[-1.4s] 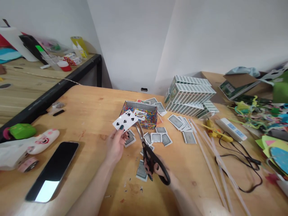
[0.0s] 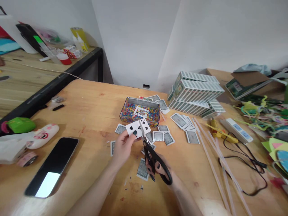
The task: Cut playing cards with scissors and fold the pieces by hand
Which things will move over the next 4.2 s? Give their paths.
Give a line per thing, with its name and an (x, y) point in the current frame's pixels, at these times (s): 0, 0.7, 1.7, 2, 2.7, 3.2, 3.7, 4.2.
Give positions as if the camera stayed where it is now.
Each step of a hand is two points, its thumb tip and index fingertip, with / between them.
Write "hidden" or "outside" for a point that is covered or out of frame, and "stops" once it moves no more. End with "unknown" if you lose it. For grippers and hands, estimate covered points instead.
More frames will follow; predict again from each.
five of spades playing card: (137, 128) (138, 129) (138, 129) (137, 128) (137, 128) (136, 128) (133, 131) (134, 133)

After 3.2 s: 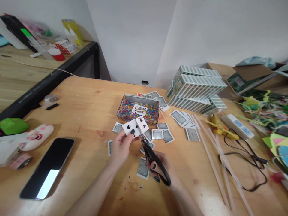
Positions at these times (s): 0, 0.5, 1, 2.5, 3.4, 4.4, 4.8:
black-handled scissors: (148, 151) (146, 153) (147, 152) (146, 150) (146, 150) (176, 132) (172, 134)
five of spades playing card: (134, 127) (131, 130) (132, 132) (133, 133) (132, 133) (135, 135) (136, 134)
left hand: (134, 132)/(136, 127) (130, 130)/(132, 127) (132, 132)/(134, 131) (134, 133)/(135, 132) (133, 133)/(134, 132) (139, 134)/(138, 129) (139, 134)/(136, 133)
right hand: (151, 164)/(149, 166) (150, 166)/(149, 167) (150, 166)/(149, 165) (150, 162)/(149, 166) (149, 162)/(147, 165) (171, 140)/(172, 141) (173, 141)/(174, 138)

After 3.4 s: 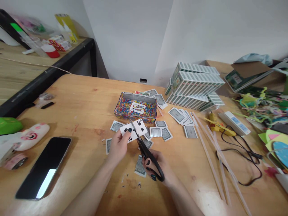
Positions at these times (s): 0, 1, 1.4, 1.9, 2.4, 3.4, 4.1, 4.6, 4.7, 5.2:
black-handled scissors: (144, 148) (174, 129) (170, 131) stops
five of spades playing card: (130, 131) (132, 133) (133, 133) (145, 146) (151, 140) (151, 145) (149, 145) stops
left hand: (131, 131)/(132, 130) (136, 132)/(136, 127) (137, 132)/(133, 131) (149, 149)/(148, 144) (144, 142)/(142, 135) (149, 153)/(150, 137) (148, 153)/(146, 139) (149, 146)/(147, 143) stops
right hand: (147, 160)/(145, 162) (169, 137)/(170, 138) (171, 138)/(172, 135) (153, 147)/(150, 144) (157, 142)/(156, 144) (157, 144)/(155, 141) (152, 157)/(153, 140) (154, 148)/(154, 145) (155, 146)/(153, 144) (154, 145)/(152, 145)

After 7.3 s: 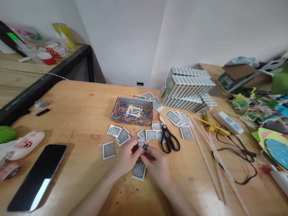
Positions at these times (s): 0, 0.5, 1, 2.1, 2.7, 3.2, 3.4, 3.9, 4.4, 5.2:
five of spades playing card: (142, 145) (142, 143) (141, 145) (144, 148) (145, 147) (147, 147) (149, 148) (149, 149) stops
left hand: (144, 147)/(147, 142) (141, 144)/(144, 136) (141, 146)/(144, 139) (142, 150)/(142, 146) (142, 148)/(143, 146) (145, 148)/(145, 147) (147, 149)/(146, 150) (147, 151)/(148, 150) (147, 151)/(146, 154) (149, 150)/(148, 154)
right hand: (142, 155)/(142, 152) (145, 153)/(143, 145) (145, 153)/(143, 147) (150, 149)/(146, 146) (148, 148)/(147, 148) (151, 149)/(149, 142) (152, 149)/(150, 141) (151, 146)/(149, 141) (151, 145)/(148, 143) (152, 146)/(148, 144)

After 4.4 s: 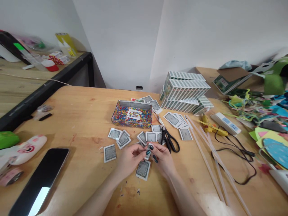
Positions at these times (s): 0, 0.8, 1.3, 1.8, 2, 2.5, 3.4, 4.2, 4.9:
left hand: (148, 153)/(146, 155) (149, 151)/(148, 155) (149, 152)/(147, 156) (145, 149)/(146, 147) (144, 149)/(146, 147) (143, 145)/(143, 147) (143, 148)/(145, 143) (145, 151)/(147, 145) (146, 150)/(148, 148)
right hand: (151, 147)/(148, 145) (152, 147)/(148, 146) (151, 147)/(148, 146) (149, 148)/(147, 145) (149, 148)/(147, 143) (148, 151)/(144, 152) (145, 151)/(142, 160) (144, 153)/(143, 162) (145, 153)/(141, 158)

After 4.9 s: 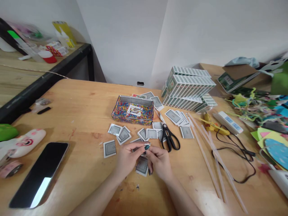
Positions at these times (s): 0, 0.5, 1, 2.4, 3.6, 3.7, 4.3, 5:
five of spades playing card: (146, 149) (146, 151) (146, 143) (147, 143) (147, 146) (147, 147) (148, 146) (146, 154)
left hand: (146, 147)/(149, 145) (147, 146)/(149, 145) (141, 142)/(141, 140) (143, 143)/(144, 146) (142, 146)/(143, 149) (142, 146)/(142, 150) (145, 146)/(143, 151) (143, 151)/(144, 158)
right hand: (145, 150)/(141, 154) (145, 151)/(141, 156) (150, 145)/(146, 147) (150, 143)/(149, 149) (150, 146)/(148, 150) (149, 146)/(148, 150) (149, 145)/(147, 149) (148, 155)/(150, 163)

